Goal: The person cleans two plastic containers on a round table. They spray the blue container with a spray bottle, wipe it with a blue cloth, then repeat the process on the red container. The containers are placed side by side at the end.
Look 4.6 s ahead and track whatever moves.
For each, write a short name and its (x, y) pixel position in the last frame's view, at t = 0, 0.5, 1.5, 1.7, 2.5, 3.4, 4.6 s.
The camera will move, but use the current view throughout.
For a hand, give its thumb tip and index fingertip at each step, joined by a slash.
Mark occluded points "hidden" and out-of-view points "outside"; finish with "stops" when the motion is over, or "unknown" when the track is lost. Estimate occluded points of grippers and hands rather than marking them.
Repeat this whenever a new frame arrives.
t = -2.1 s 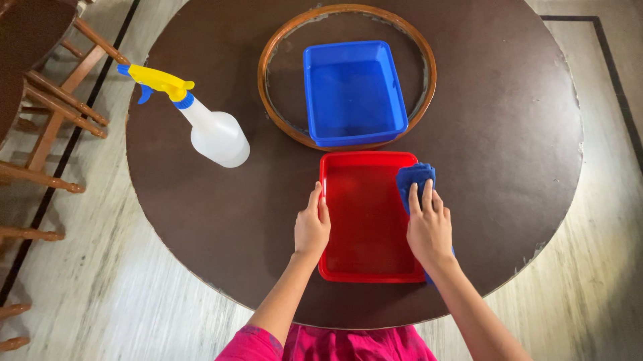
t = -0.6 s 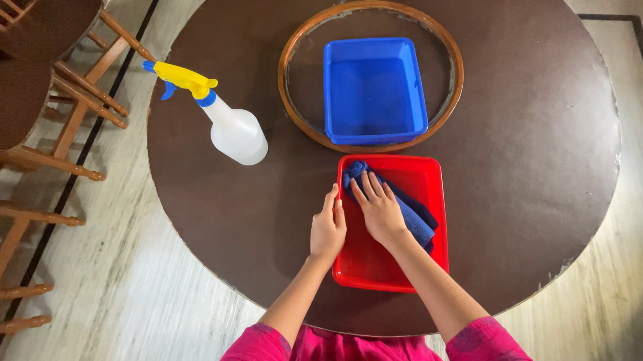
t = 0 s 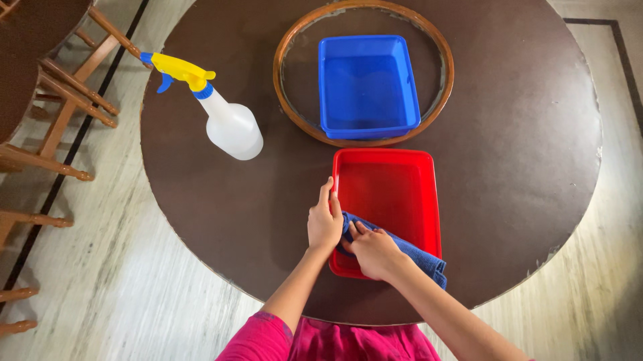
blue cloth: (396, 248) (430, 276) (418, 244) (410, 227) (401, 205) (440, 226) (388, 227)
right hand: (367, 257)/(341, 239) (395, 280)/(377, 268) (408, 234)/(403, 205) (402, 224)/(402, 190) (387, 210)/(375, 173) (413, 223)/(404, 195) (386, 243)/(351, 225)

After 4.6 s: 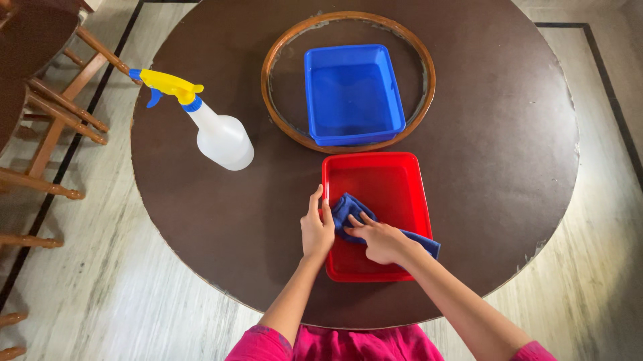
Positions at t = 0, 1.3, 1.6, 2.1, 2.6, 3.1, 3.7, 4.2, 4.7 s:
blue cloth: (380, 230) (377, 207) (351, 219) (372, 254) (438, 263) (423, 244) (416, 224) (420, 195) (354, 214)
left hand: (325, 200)/(322, 184) (324, 203)/(320, 187) (323, 202)/(319, 187) (323, 199)/(319, 185) (324, 201)/(319, 184) (328, 215)/(312, 194) (327, 221)/(316, 199) (327, 218)/(317, 198) (321, 220)/(315, 201)
right hand: (378, 245)/(344, 229) (367, 201)/(366, 170) (341, 212)/(333, 179) (359, 262)/(335, 254) (410, 273)/(400, 269) (418, 268)/(415, 234) (414, 226)/(414, 189) (392, 192)/(392, 162) (349, 213)/(331, 181)

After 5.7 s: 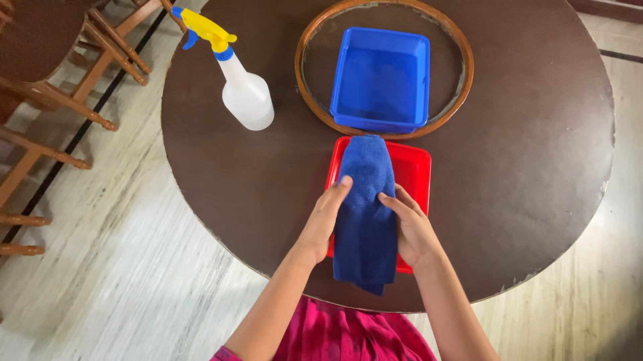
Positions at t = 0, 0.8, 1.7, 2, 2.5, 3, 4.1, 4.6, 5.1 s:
blue cloth: (365, 213) (269, 193) (229, 159) stops
red plastic container: (382, 204) (382, 204) (382, 204) (382, 204) (382, 204) (372, 203) (360, 189) stops
blue plastic container: (382, 80) (382, 80) (382, 80) (382, 80) (382, 79) (381, 82) (467, 158) (470, 189) (459, 196)
left hand: (350, 183)/(358, 181) (259, 191)/(254, 177) (227, 169)/(202, 157) (267, 166)/(248, 146) (322, 207)/(310, 183) (320, 211)/(314, 203) (309, 202)/(302, 201) (310, 209)/(302, 204) (306, 210)/(300, 206)
right hand: (381, 194)/(375, 181) (290, 207)/(293, 197) (277, 158)/(290, 146) (346, 126)/(351, 124) (405, 122)/(433, 119) (421, 122)/(424, 126) (514, 216)/(512, 218) (523, 247)/(522, 247) (515, 251)/(516, 249)

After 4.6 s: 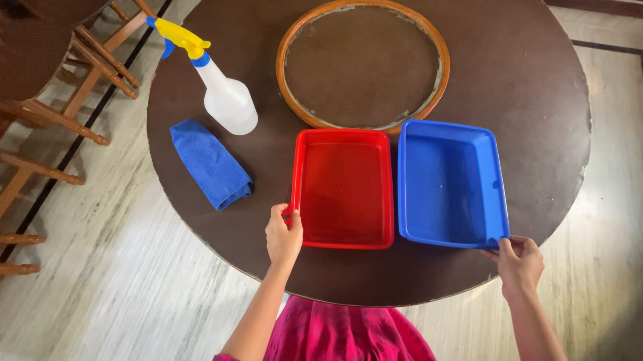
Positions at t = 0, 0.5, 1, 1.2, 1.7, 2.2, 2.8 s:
red plastic container: (343, 189) (340, 187) (335, 189) (336, 189) (329, 183) stops
blue plastic container: (451, 183) (441, 191) (434, 190) (436, 190) (441, 193) (431, 190) (432, 189)
left hand: (295, 210)/(287, 206) (291, 212)/(286, 208) (287, 210)/(280, 203) (343, 234)/(332, 208) (341, 245)/(348, 239) (340, 245)/(348, 238) (358, 181)/(357, 179)
right hand: (504, 237)/(504, 238) (497, 242)/(499, 240) (481, 239)/(498, 234) (427, 237)/(443, 217) (391, 231)/(395, 218) (382, 228)/(387, 215) (416, 209)/(419, 202)

